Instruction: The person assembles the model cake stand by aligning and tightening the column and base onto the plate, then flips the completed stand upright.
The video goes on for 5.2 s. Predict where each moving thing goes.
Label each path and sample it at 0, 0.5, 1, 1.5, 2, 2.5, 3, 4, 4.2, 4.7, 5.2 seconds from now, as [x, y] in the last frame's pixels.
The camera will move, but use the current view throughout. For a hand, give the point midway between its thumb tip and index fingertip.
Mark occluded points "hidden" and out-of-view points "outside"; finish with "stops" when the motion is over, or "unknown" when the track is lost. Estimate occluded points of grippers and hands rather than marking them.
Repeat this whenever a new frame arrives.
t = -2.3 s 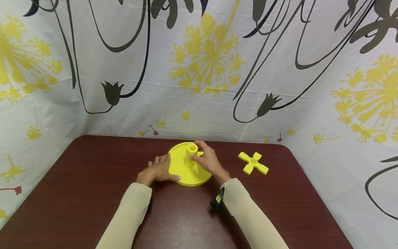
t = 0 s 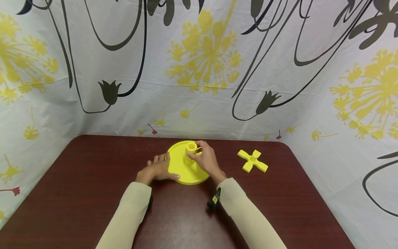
yellow cross-shaped base: [252, 160] [252, 160] [252, 160] [252, 160] [252, 160] [253, 161] [253, 155] [234, 148] [227, 147] [207, 144] [197, 141]
right hand: [194, 149] [197, 150] [226, 150] [256, 152] [262, 163] [262, 165] [262, 156] [243, 142] [236, 140] [213, 137] [199, 137]

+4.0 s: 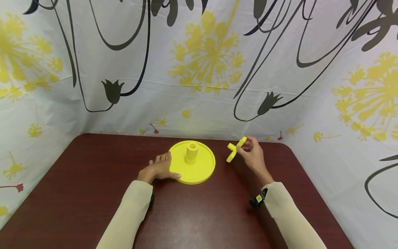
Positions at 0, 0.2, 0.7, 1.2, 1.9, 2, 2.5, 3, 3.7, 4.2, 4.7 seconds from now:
yellow cross-shaped base: [236, 149] [229, 147] [209, 144] [198, 140] [195, 140] stops
right hand: [245, 142] [237, 140] [214, 137] [201, 137] [196, 139] [196, 138] [196, 139] [195, 139] [192, 142] [198, 138] [205, 144]

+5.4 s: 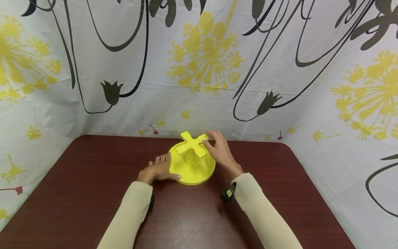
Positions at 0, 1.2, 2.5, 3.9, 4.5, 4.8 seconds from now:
right hand: [207, 137] [208, 141] [208, 144] [206, 144] [205, 145] [208, 139]

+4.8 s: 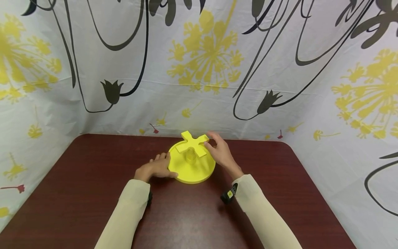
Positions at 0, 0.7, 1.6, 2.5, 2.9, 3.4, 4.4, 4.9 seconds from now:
right hand: [208, 138] [207, 143] [202, 148] [204, 147] [202, 148] [205, 143] [202, 146] [200, 147]

